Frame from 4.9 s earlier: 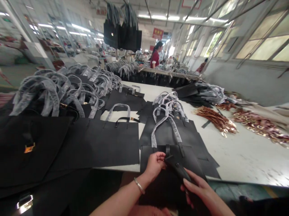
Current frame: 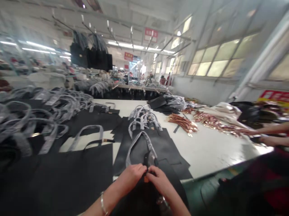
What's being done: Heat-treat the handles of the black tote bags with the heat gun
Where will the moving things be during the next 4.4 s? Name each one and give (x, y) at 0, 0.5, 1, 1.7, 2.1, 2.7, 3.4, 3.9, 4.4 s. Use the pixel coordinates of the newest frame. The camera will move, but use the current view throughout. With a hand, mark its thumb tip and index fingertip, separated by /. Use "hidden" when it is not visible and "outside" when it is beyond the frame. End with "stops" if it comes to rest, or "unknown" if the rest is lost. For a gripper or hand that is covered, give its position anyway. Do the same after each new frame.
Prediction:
black heat gun with hose: (153, 171) (152, 174) (152, 174) (162, 180) (158, 182) (170, 178) (168, 172) (176, 169) (141, 176)
black tote bag with wrapped handles: (147, 189) (147, 196) (148, 200) (148, 192) (145, 195) (148, 199) (148, 194) (148, 195) (149, 192)
left hand: (140, 173)/(145, 176) (140, 164)/(140, 169) (144, 172)/(145, 176) (148, 173)/(149, 170) (149, 178)/(150, 167) (148, 178)/(147, 167) (148, 177)/(151, 167) (149, 177)/(151, 167) (155, 187)/(158, 176)
right hand: (146, 174)/(147, 179) (146, 173)/(145, 177) (144, 174)/(145, 177) (165, 189)/(164, 172) (161, 190)/(161, 175) (166, 174)/(167, 165) (163, 164)/(160, 160) (171, 161)/(170, 157) (136, 174)/(133, 164)

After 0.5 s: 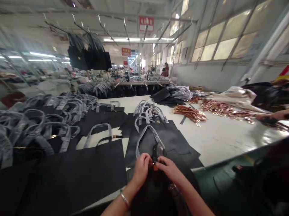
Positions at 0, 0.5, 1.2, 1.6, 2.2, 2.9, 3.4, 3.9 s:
black heat gun with hose: (163, 163) (163, 163) (173, 168) (169, 171) (181, 166) (179, 161) (187, 158) (152, 166)
left hand: (150, 155)/(151, 160) (154, 162)/(156, 165) (159, 163)/(159, 160) (160, 167)/(160, 157) (159, 168)/(158, 158) (159, 167)/(162, 157) (160, 167)/(162, 157) (167, 175)/(169, 165)
right hand: (156, 163)/(156, 167) (155, 164)/(156, 166) (176, 176)/(175, 161) (173, 177)/(171, 164) (176, 163)/(177, 155) (172, 154)/(170, 150) (181, 151)/(180, 147) (147, 164)/(144, 156)

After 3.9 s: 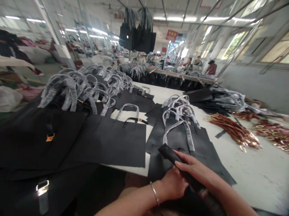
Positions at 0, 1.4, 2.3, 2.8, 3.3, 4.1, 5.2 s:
black heat gun with hose: (180, 167) (171, 150) (170, 158) (170, 160) (170, 162) (171, 163) (173, 160)
black tote bag with wrapped handles: (181, 183) (178, 172) (183, 164) (178, 160) (183, 176) (184, 179) (179, 183)
left hand: (188, 183)/(194, 175) (175, 185)/(179, 175) (155, 151)/(155, 149) (154, 148)/(153, 148) (152, 146)/(152, 148) (154, 140)/(154, 141) (158, 152)/(159, 148)
right hand: (176, 162)/(171, 152) (164, 146)/(164, 140) (173, 163)/(169, 152) unknown

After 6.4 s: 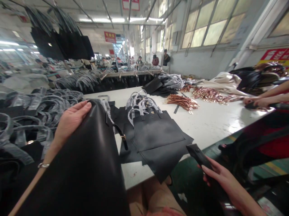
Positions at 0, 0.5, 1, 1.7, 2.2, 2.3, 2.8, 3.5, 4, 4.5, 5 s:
black heat gun with hose: (203, 165) (186, 159) (158, 163) (148, 158) (139, 149) (138, 157) (121, 168) (137, 148) (150, 151) (136, 168) (127, 176)
black tote bag with wrapped handles: (143, 173) (137, 180) (135, 185) (139, 184) (137, 181) (137, 182) (135, 181) (134, 174) (122, 173) (126, 187) (125, 183)
right hand: (201, 164)/(200, 156) (186, 164)/(185, 153) (151, 163)/(150, 154) (140, 160)/(141, 150) (130, 150)/(132, 142) (129, 158)/(131, 151) (111, 171)/(111, 169) (131, 150)/(137, 138) (148, 158)/(151, 144) (139, 179)/(138, 158) (132, 192)/(129, 167)

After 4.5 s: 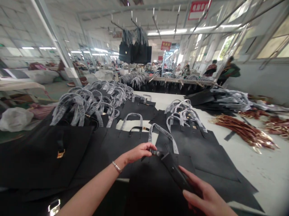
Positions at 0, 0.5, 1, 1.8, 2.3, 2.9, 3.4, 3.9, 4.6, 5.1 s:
black heat gun with hose: (177, 176) (169, 178) (184, 189) (176, 190) (187, 190) (200, 191) (209, 192) (181, 160) (175, 153) (171, 154)
black tote bag with wrapped handles: (160, 186) (160, 182) (163, 192) (164, 196) (164, 186) (131, 143) (128, 138) stops
left hand: (151, 156)/(157, 151) (157, 169)/(161, 162) (160, 182)/(159, 183) (159, 181)/(162, 179) (151, 159)/(148, 154) (136, 121)/(135, 116) (168, 148)/(167, 143) (177, 171)/(181, 170) (177, 175)/(180, 171) (177, 176)/(182, 168)
right hand: (183, 190)/(178, 167) (177, 197)/(169, 170) (188, 203)/(182, 178) (183, 198)/(176, 179) unknown

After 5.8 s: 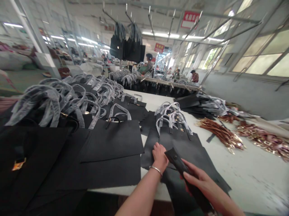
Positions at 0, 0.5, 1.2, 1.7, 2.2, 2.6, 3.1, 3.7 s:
black heat gun with hose: (183, 170) (200, 183) (202, 189) (198, 178) (194, 177) (178, 168) (174, 165) (178, 163)
black tote bag with wrapped handles: (183, 150) (188, 154) (184, 191) (184, 187) (183, 187) (181, 186) (180, 182) (182, 181)
left hand: (165, 151)/(163, 149) (165, 152)/(163, 152) (167, 183)/(169, 179) (169, 175)/(170, 169) (169, 176)/(167, 155) (163, 169)/(164, 149) (163, 169)/(163, 147) (164, 169)/(162, 147)
right hand: (183, 171)/(180, 159) (202, 185)/(200, 175) (194, 176)/(190, 172) (189, 165)/(188, 168) (189, 170)/(186, 164) (173, 161)/(170, 161) (169, 156)/(169, 159) (170, 154)/(171, 157)

